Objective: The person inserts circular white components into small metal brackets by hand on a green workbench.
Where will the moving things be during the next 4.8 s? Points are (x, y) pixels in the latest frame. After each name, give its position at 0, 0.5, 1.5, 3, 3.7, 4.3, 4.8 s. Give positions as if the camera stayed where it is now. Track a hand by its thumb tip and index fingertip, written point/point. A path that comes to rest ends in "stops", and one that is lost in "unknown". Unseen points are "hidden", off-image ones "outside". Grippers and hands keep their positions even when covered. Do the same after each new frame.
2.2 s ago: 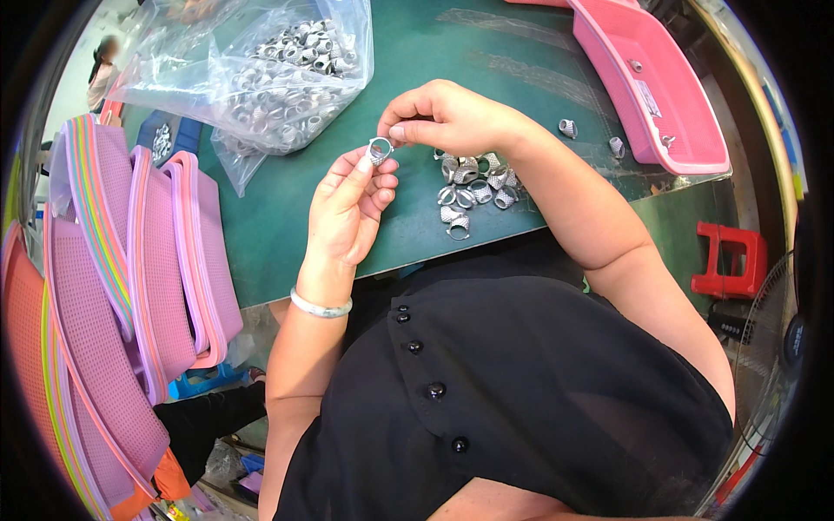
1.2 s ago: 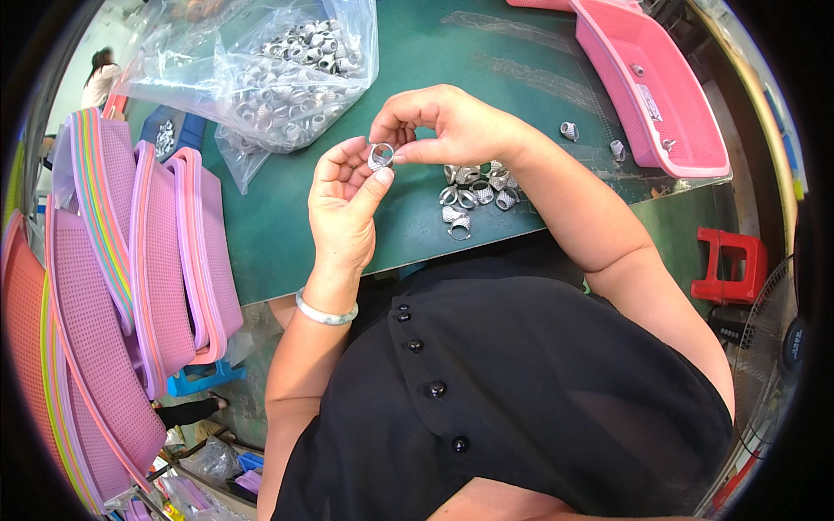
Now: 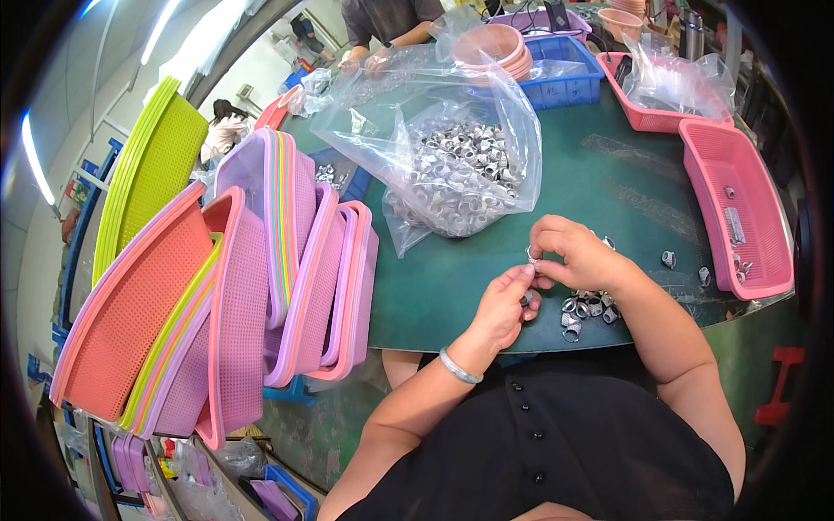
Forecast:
silver metal ring: (526, 300) (523, 294) (512, 298) (504, 298) (508, 300) (501, 296) (495, 293)
silver metal ring: (533, 257) (529, 259) (524, 277) (515, 267) stops
left hand: (528, 265)/(541, 272) (521, 261)/(535, 269) (513, 269)/(524, 277) (500, 266)/(517, 269) (504, 273)/(518, 268) (513, 282)/(512, 258) (516, 283)/(508, 256)
right hand: (540, 267)/(541, 256) (536, 261)/(532, 250) (537, 289)/(530, 267) (534, 268)/(525, 259) (532, 267)/(526, 263) (530, 277)/(522, 264) (531, 278)/(521, 262)

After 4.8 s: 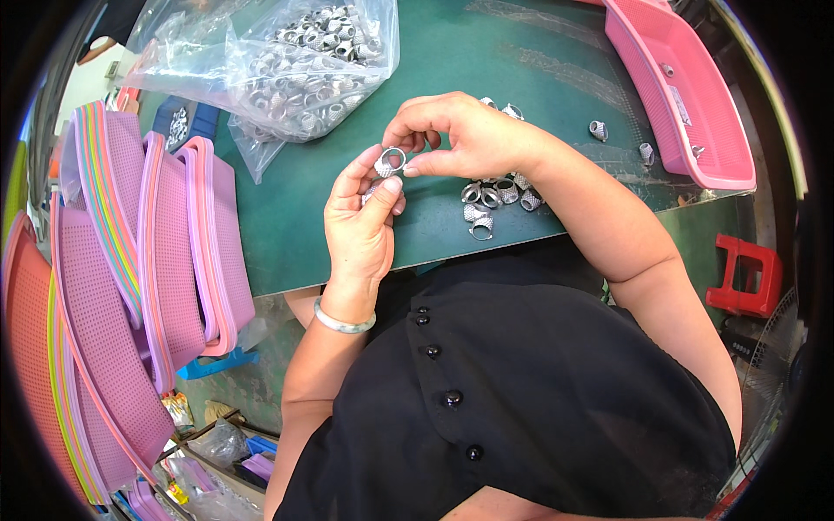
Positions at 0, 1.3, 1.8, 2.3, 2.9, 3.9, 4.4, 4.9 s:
silver metal ring: (390, 163) (357, 90) hidden hidden hidden hidden hidden hidden
silver metal ring: hidden (479, 109) (420, 149) (397, 150) (389, 153) (399, 200) (397, 199) (376, 184)
left hand: (393, 180)/(377, 148) (363, 92)/(361, 69) (414, 144)/(418, 137) (386, 156)/(386, 137) (395, 170)/(365, 131) (385, 159)/(408, 153) (378, 165)/(406, 154) (396, 177)/(385, 151)
right hand: (412, 170)/(394, 151) (488, 115)/(475, 98) (426, 149)/(405, 141) (419, 150)/(409, 141) (434, 149)/(416, 127) (416, 167)/(400, 137) (415, 163)/(390, 132) (416, 165)/(382, 134)

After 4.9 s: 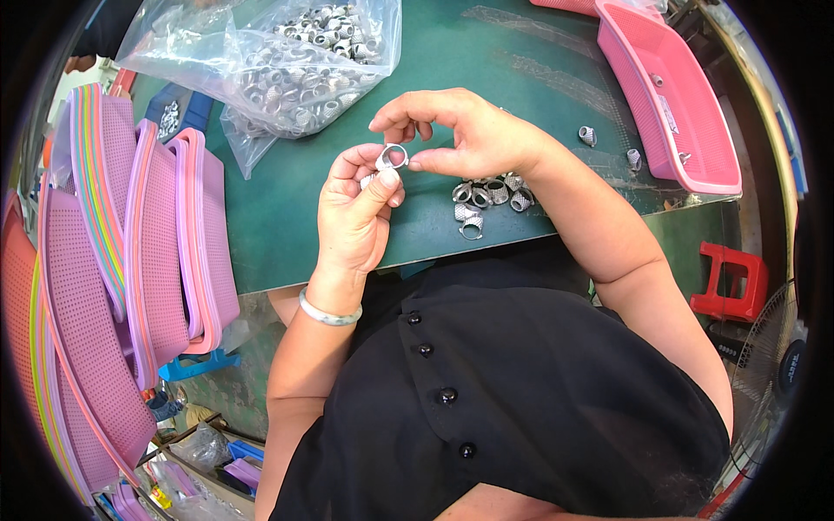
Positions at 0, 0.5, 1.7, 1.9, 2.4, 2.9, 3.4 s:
bunch of silver metal rings: (489, 191) (489, 191) (489, 191) (484, 189) (460, 185) (439, 155) (431, 158)
left hand: (389, 174)/(379, 149) (400, 176)/(378, 148) outside (345, 36)/(341, 27) (460, 189)/(445, 158) (442, 177)/(427, 151) (429, 184)/(413, 167)
right hand: (410, 163)/(378, 130) (417, 168)/(386, 141) (522, 176)/(497, 99) (520, 219)/(487, 124) (469, 197)/(438, 149) (455, 157)/(428, 131) (443, 161)/(421, 143)

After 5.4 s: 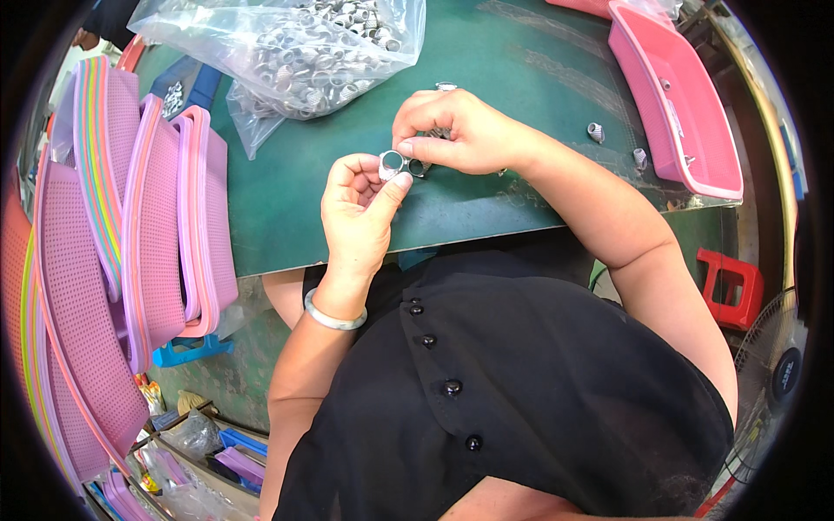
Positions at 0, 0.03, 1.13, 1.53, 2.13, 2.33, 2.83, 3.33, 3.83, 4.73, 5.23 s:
left hand: (405, 175)/(382, 161) (406, 176)/(384, 161) (408, 166)/(393, 160) (400, 162)/(394, 163) (410, 175)/(390, 158) (409, 176)/(391, 158) (408, 177)/(385, 159) (399, 172)/(390, 152) (385, 168)/(387, 150) (387, 172)/(387, 156) (388, 178)/(376, 152)
right hand: (406, 154)/(408, 150) (406, 154)/(409, 150) (411, 141)/(411, 149) (413, 141)/(413, 148) (412, 149)/(415, 152) (412, 151)/(416, 152) (408, 156)/(413, 155) (409, 146)/(415, 151) (412, 151)/(417, 154) (425, 150)/(408, 154) (427, 146)/(415, 144)

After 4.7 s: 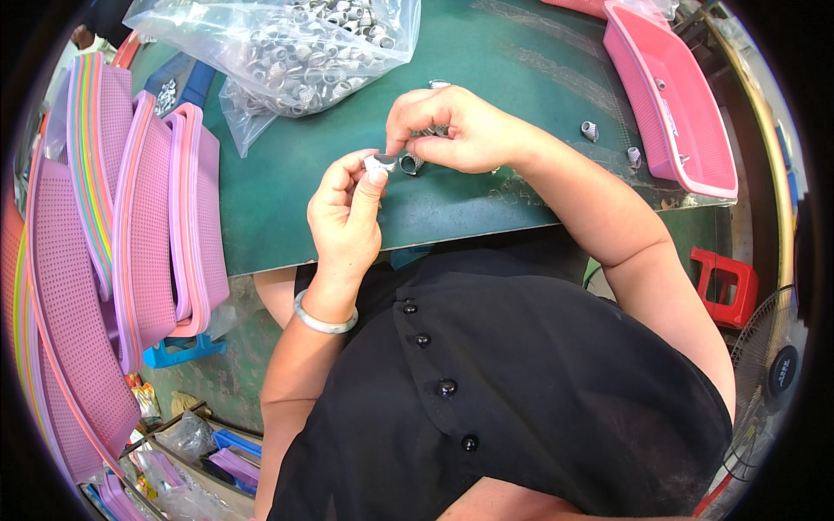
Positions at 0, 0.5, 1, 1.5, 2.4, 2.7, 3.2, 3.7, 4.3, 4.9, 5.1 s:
silver metal ring: (380, 163) (377, 164) (380, 164) (385, 160) (469, 122) (593, 131) (600, 137) stops
left hand: (379, 169)/(378, 154) (379, 175)/(367, 149) (384, 178)/(370, 149) (386, 177)/(374, 151) (372, 177)/(360, 147) (386, 179)/(376, 150) (409, 173)/(402, 152) (417, 178)/(403, 136) (406, 175)/(404, 149) (408, 187)/(386, 143) (409, 191)/(380, 140)
right hand: (418, 148)/(400, 152) (420, 144)/(407, 141) (404, 158)/(401, 150) (400, 160)/(401, 152) (471, 144)/(468, 118) (586, 131)/(589, 115) (493, 157)/(485, 126) (432, 176)/(425, 157) (423, 160)/(423, 162) (420, 183)/(409, 164) (420, 188)/(404, 161)

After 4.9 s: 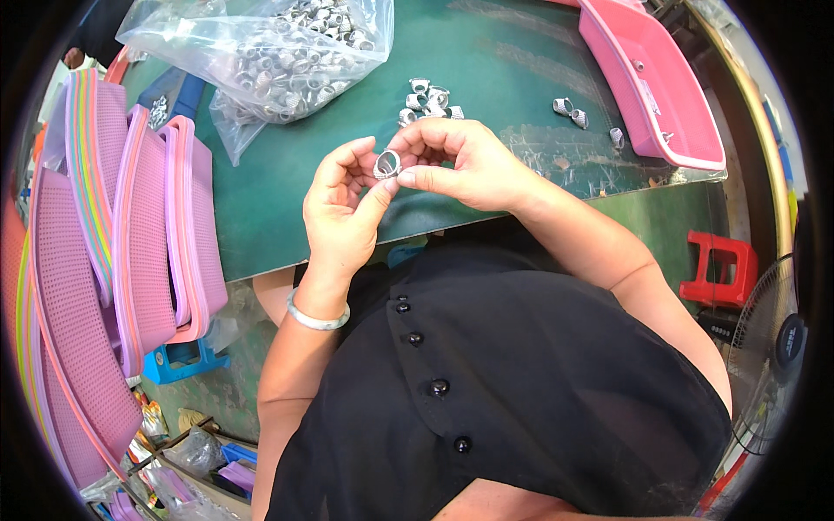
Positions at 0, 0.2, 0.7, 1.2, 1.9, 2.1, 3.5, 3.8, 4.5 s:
silver metal ring: (387, 165) (388, 168) (380, 164) (371, 166) (375, 202) (376, 202) (354, 187) (346, 191) hidden
silver metal ring: hidden hidden hidden (405, 124) (383, 158) (382, 158) (385, 157) (374, 167) hidden
left hand: (394, 180)/(371, 140) (395, 184)/(364, 137) (383, 177)/(378, 147) (345, 159)/(376, 159) (362, 152)/(391, 156) (361, 154)/(391, 158) (384, 175)/(371, 147) (378, 170)/(367, 158) (393, 130)/(391, 117)
right hand: (405, 175)/(394, 158) (406, 180)/(389, 155) (416, 155)/(402, 149) (411, 131)/(416, 122) (398, 139)/(401, 145) (401, 141)/(402, 144) (409, 167)/(386, 142) (413, 153)/(393, 134) (431, 114)/(421, 106)

